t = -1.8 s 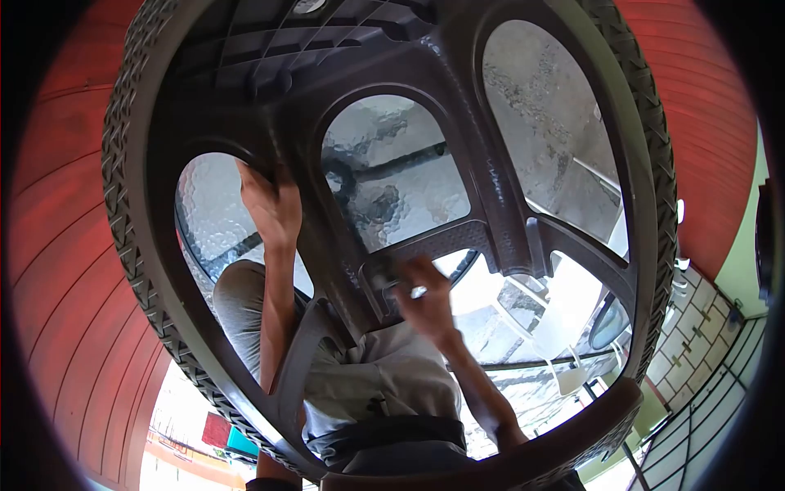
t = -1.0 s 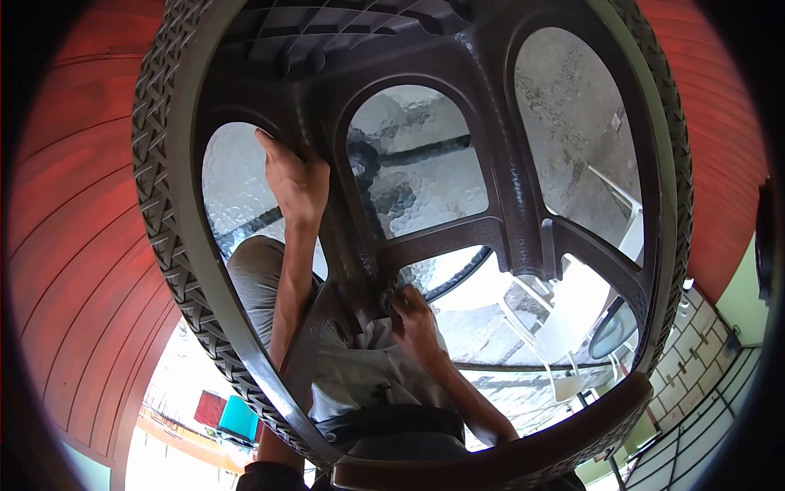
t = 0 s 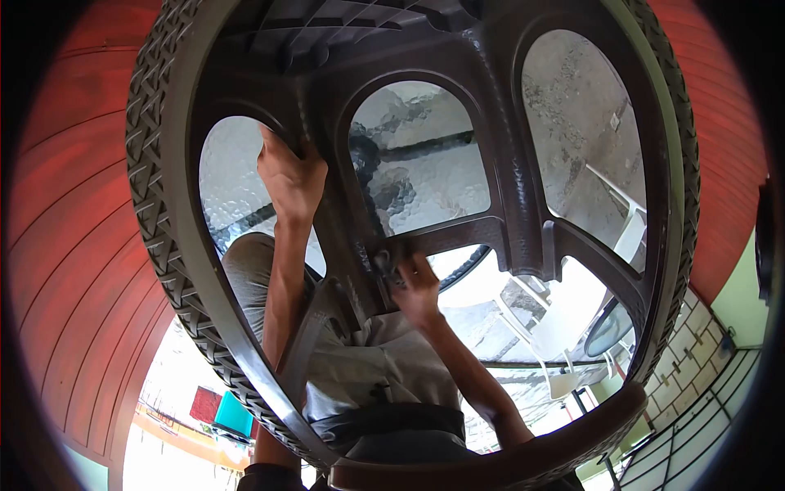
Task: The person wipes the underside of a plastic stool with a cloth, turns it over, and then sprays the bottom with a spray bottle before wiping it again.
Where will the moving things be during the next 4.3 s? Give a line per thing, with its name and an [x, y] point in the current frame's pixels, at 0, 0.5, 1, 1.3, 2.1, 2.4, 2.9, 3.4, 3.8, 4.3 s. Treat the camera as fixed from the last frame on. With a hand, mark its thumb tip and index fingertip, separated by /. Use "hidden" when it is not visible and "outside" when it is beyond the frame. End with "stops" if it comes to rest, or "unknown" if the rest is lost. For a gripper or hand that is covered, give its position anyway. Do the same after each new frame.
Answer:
brown plastic stool: [412, 215] [414, 215] [413, 215] [411, 216] [411, 217] [411, 216] [417, 215] [477, 231] [555, 234] [532, 241]
dark gray cloth: [386, 265] [489, 235] [496, 274] [489, 248] [441, 234] [403, 248] [387, 268] [407, 265] [475, 232] [442, 188]
left hand: [299, 140]/[277, 103] [302, 139]/[281, 102] [305, 134]/[287, 104] [304, 135]/[286, 106] [302, 138]/[284, 106] [305, 139]/[284, 105] [257, 153]/[255, 134] [460, 398]/[150, 217] [397, 378]/[162, 144] [302, 236]/[253, 82]
right hand: [397, 281]/[395, 254] [485, 240]/[494, 229] [497, 282]/[502, 273] [486, 254]/[492, 243] [448, 248]/[450, 230] [405, 265]/[408, 254] [392, 277]/[392, 260] [414, 277]/[416, 259] [473, 245]/[480, 230] [477, 195]/[460, 176]

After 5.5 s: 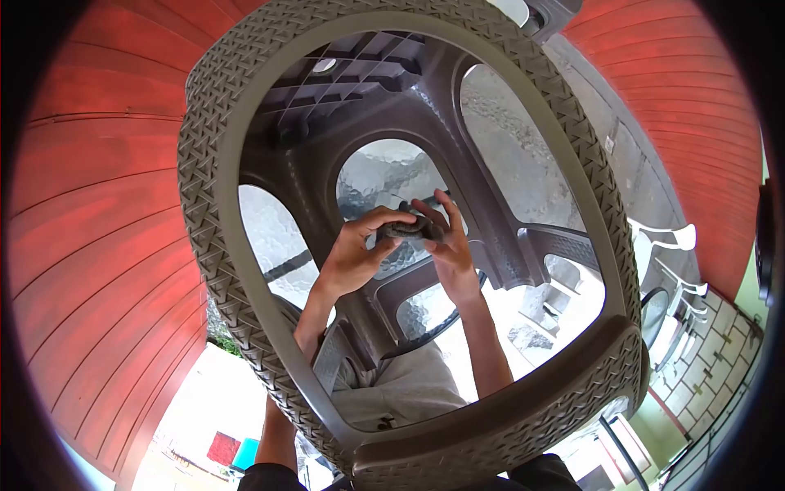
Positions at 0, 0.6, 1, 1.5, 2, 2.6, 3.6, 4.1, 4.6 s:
brown plastic stool: [415, 233] [415, 233] [415, 233] [415, 233] [415, 233] [415, 233] [391, 239] [391, 243] [382, 241]
dark gray cloth: [407, 226] [392, 235] [397, 252] [389, 235] [400, 272] [410, 218] [486, 283] [490, 282] [498, 300]
left hand: [398, 242]/[409, 221] [381, 236]/[400, 215] [377, 249]/[394, 226] [375, 220]/[376, 201] [400, 255]/[400, 226] [390, 244]/[391, 201] [293, 194]/[266, 163] [292, 200]/[256, 161] [289, 195]/[256, 158]
right hand: [427, 241]/[426, 217] [409, 238]/[395, 220] [412, 256]/[392, 225] [382, 257]/[388, 225] [451, 221]/[391, 211] [396, 219]/[390, 204] [489, 301]/[488, 279] [492, 298]/[495, 273] [496, 307]/[503, 290]

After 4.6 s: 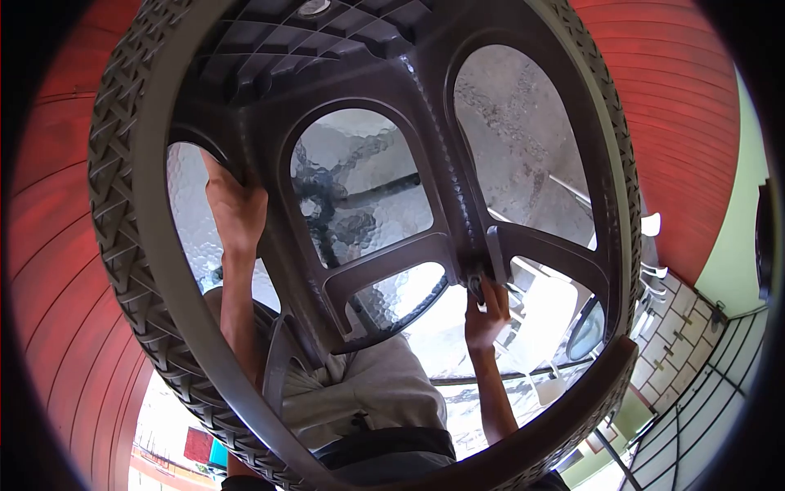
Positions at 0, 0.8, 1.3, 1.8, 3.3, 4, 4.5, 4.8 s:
brown plastic stool: [365, 227] [383, 212] [375, 200] [371, 204] [375, 226] [374, 234] stops
dark gray cloth: [476, 284] [365, 69] [400, 80] [289, 189] [440, 261] [339, 307] [373, 315] [408, 271]
left hand: [246, 172]/[209, 128] [252, 179]/[221, 140] [258, 130]/[233, 115] [243, 132]/[239, 128] [261, 129]/[256, 118] [266, 136]/[257, 115] [266, 135]/[253, 116] [268, 137]/[260, 114]
right hand: [474, 290]/[482, 273] [363, 116]/[353, 86] [406, 105]/[399, 74] [298, 213]/[292, 204] [436, 270]/[441, 257] [353, 324]/[343, 299] [393, 326]/[382, 310] [420, 281]/[407, 263]

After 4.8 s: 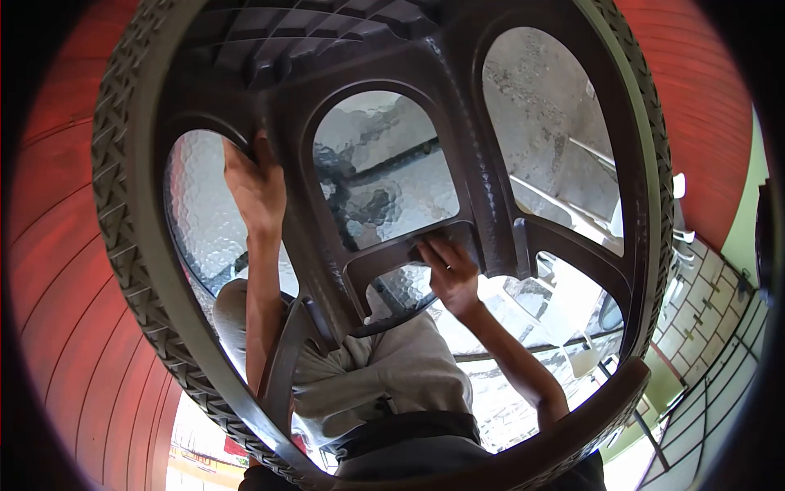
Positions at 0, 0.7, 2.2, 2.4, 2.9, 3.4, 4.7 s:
brown plastic stool: [384, 218] [389, 219] [387, 213] [387, 212] [388, 210] [389, 209] [395, 237]
dark gray cloth: [424, 252] [485, 283] [319, 215] [307, 133] [456, 149] [474, 222] hidden
left hand: [259, 135]/[247, 114] [258, 135]/[246, 111] [263, 133]/[254, 117] [262, 134]/[255, 119] [266, 130]/[256, 114] [266, 134]/[260, 119] [186, 357]/[115, 256]
right hand: [438, 261]/[423, 244] [486, 289]/[490, 273] [339, 234]/[326, 209] [327, 152]/[321, 137] [462, 161]/[460, 151] [475, 233]/[477, 217] [423, 306]/[425, 295]

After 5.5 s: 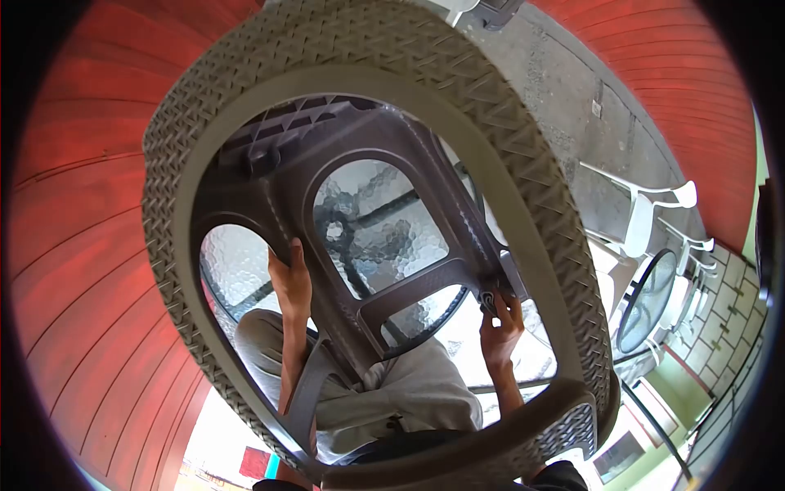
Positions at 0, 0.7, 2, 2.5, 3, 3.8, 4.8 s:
brown plastic stool: [380, 245] [375, 249] [373, 255] [381, 261] [378, 263] [382, 264] [387, 266]
dark gray cloth: [491, 301] [446, 220] [275, 205] [371, 354] [342, 295] [411, 174] [426, 301]
left hand: [296, 240]/[285, 229] [298, 236]/[287, 225] [301, 256]/[289, 226] [278, 238]/[273, 234] [274, 232]/[278, 229] stops
right hand: [492, 307]/[494, 291] [450, 236]/[443, 207] [299, 227]/[285, 214] [392, 365]/[370, 356] [358, 298]/[338, 284] [415, 182]/[412, 174] [428, 306]/[422, 289]

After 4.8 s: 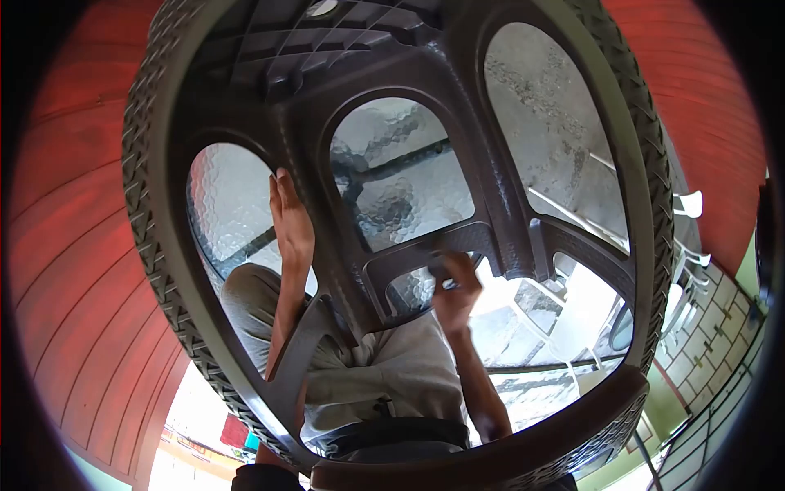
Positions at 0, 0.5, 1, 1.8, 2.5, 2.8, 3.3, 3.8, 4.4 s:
brown plastic stool: [400, 223] [401, 228] [400, 223] [399, 219] [427, 232] [446, 259] [400, 256] [349, 276] [409, 214]
dark gray cloth: [440, 266] [370, 283] [404, 314] [485, 260] [449, 288] [443, 295] [418, 271] [384, 239] hidden
left hand: [280, 171]/[277, 172] [287, 174]/[284, 175] [292, 173]/[288, 170] [292, 171]/[294, 158] [178, 226]/[215, 185] [188, 317]/[214, 297] [189, 331]/[210, 339] [190, 323]/[214, 329] [223, 297]/[254, 297]
right hand: [441, 272]/[438, 253] [382, 300]/[374, 267] [413, 332]/[404, 307] [486, 258]/[489, 244] [446, 298]/[452, 289] [439, 301]/[440, 295] [455, 282]/[459, 268] [387, 250]/[392, 228] [477, 296]/[478, 284]

